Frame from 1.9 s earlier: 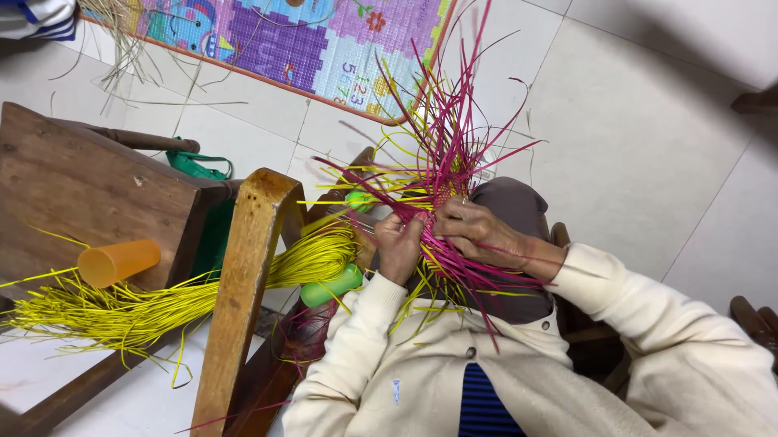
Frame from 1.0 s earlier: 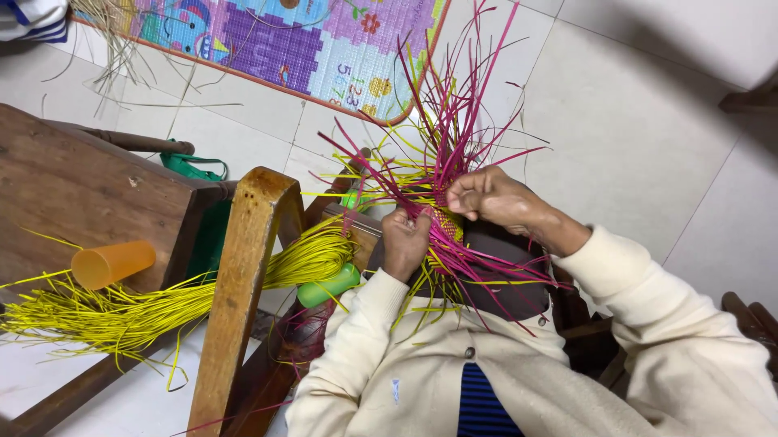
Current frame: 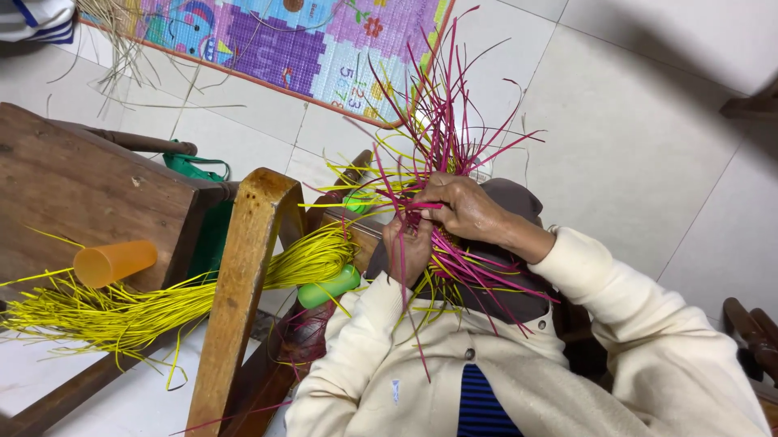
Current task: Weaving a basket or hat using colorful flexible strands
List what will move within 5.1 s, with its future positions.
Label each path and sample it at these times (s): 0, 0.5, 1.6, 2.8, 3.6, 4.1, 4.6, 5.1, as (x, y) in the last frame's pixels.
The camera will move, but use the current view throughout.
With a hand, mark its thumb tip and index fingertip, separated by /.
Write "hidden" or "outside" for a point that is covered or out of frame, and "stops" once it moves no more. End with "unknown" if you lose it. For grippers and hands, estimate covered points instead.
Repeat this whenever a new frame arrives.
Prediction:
pink and yellow woven straw piece: (438, 209) (435, 205) (416, 242) (412, 248) (414, 228) (427, 229) (434, 239) (482, 243)
left hand: (424, 217)/(426, 214) (424, 215)/(426, 224) (395, 265)/(381, 247) (374, 251)/(358, 251) (383, 241)/(368, 241) (407, 255)/(407, 253) (424, 255)/(424, 254) (528, 282)/(534, 271)
right hand: (422, 211)/(415, 207) (450, 243)/(453, 245) (419, 301)/(419, 295) (414, 315)/(414, 299) (434, 270)/(438, 267) (453, 283)/(451, 278) (463, 234)/(461, 231) (698, 214)/(663, 213)

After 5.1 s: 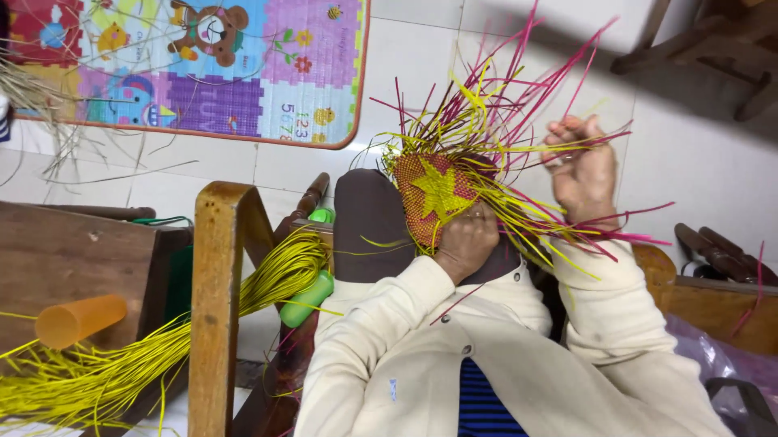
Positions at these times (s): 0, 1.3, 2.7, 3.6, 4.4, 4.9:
pink and yellow woven straw piece: (435, 194) (480, 201) (475, 189) (385, 189) (387, 193) (388, 199)
left hand: (482, 218)/(484, 206) (525, 263)/(524, 271) (499, 242)/(509, 231) (375, 214)/(379, 223) (378, 212)/(375, 210) (378, 213)/(372, 213)
right hand: (592, 116)/(567, 123) (454, 208)/(448, 181) (601, 118)/(591, 92) (379, 216)/(369, 206) (374, 206)/(374, 208) (331, 328)/(335, 330)

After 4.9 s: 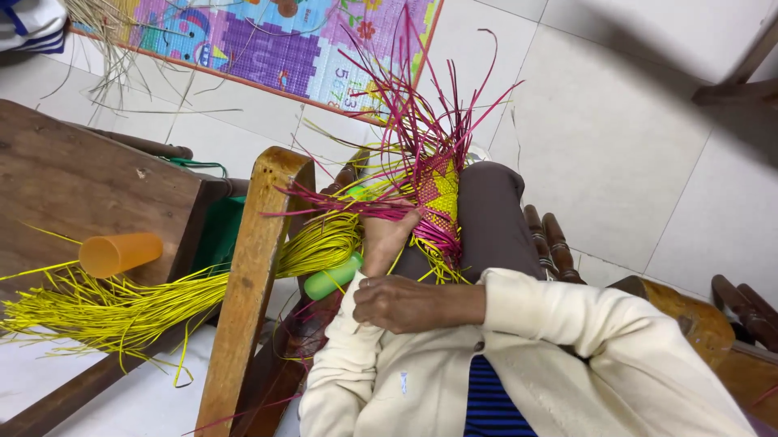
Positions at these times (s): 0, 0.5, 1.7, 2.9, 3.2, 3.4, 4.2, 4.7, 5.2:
left hand: (423, 207)/(414, 205) (407, 213)/(402, 219) (420, 212)/(423, 209) (424, 209)/(426, 205) (423, 204)/(421, 195) (424, 206)/(427, 209) (426, 200)/(426, 210) (400, 223)/(405, 222) (404, 231)/(409, 232)
right hand: (362, 320)/(365, 323) (431, 225)/(435, 221) (414, 212)/(410, 211) (423, 198)/(426, 209) (405, 200)/(396, 199) (430, 198)/(427, 199) (462, 271)/(463, 274) (445, 235)/(455, 233) (415, 211)/(408, 213)

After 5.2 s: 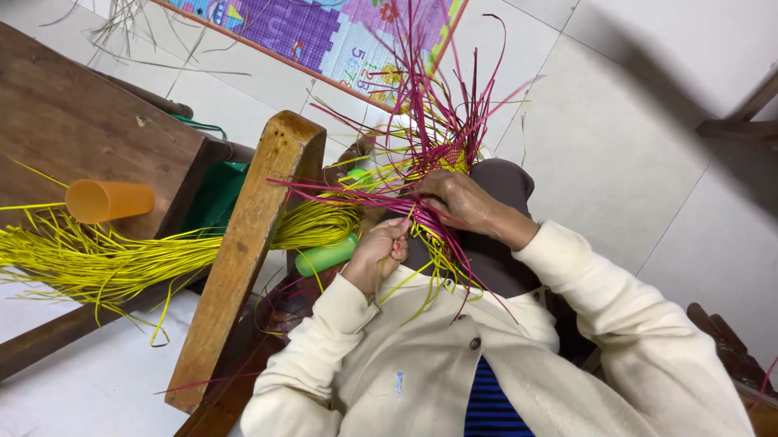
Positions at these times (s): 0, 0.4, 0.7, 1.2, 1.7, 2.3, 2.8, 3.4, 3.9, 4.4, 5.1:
left hand: (407, 220)/(412, 222) (409, 218)/(416, 216) (412, 219)/(413, 214) (410, 221)/(420, 221) (415, 217)/(413, 223) (415, 223)/(421, 215) (421, 216)/(423, 215) (423, 213)/(428, 215) (419, 219)/(425, 219) (420, 222)/(422, 216) (419, 219)/(420, 213)
right hand: (424, 200)/(417, 201) (431, 252)/(432, 251) (424, 248)/(424, 247) (403, 212)/(403, 212) (427, 204)/(423, 205) (419, 208)/(421, 211) (438, 248)/(444, 247) (440, 246)/(447, 245) (440, 224)/(441, 221) (420, 216)/(420, 218) (418, 216)/(415, 216)

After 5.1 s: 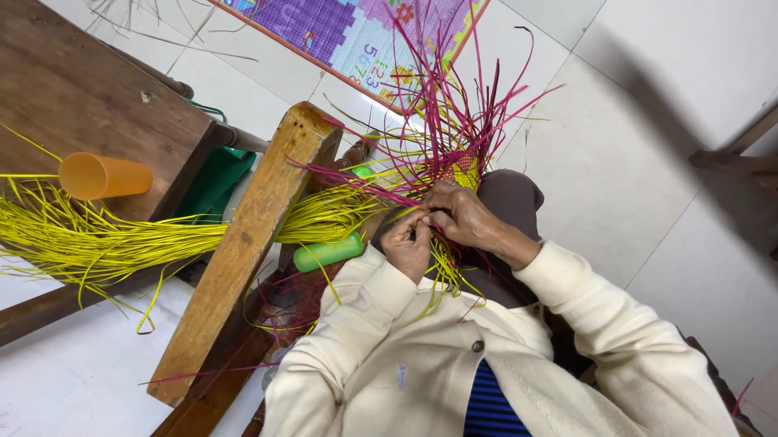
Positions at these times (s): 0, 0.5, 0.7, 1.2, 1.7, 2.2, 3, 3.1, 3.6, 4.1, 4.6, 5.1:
right hand: (426, 215)/(422, 215) (437, 240)/(447, 242) (439, 241)/(448, 244) outside/(527, 400) (743, 404)/(662, 355) (454, 224)/(455, 226) (445, 233)/(454, 234) (444, 229)/(445, 233) (417, 206)/(418, 205) (448, 225)/(450, 226) (442, 201)/(441, 209) (439, 215)/(437, 199)

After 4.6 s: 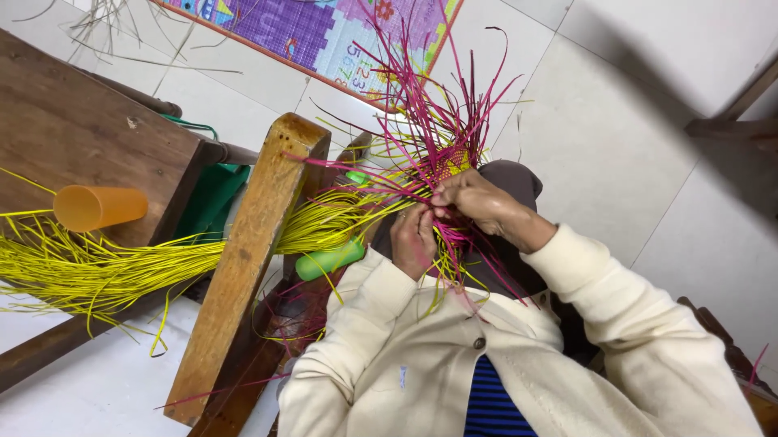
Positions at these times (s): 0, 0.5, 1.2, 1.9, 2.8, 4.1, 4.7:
left hand: (426, 210)/(432, 208) (420, 209)/(422, 208) (422, 205)/(432, 208) (428, 203)/(433, 201) (421, 206)/(429, 210) (436, 202)/(437, 207) (438, 193)/(432, 193)
right hand: (435, 196)/(435, 204) (432, 210)/(428, 195) (420, 205)/(418, 198) (430, 178)/(433, 180) (445, 212)/(445, 216) (446, 231)/(434, 236) (447, 216)/(446, 193)

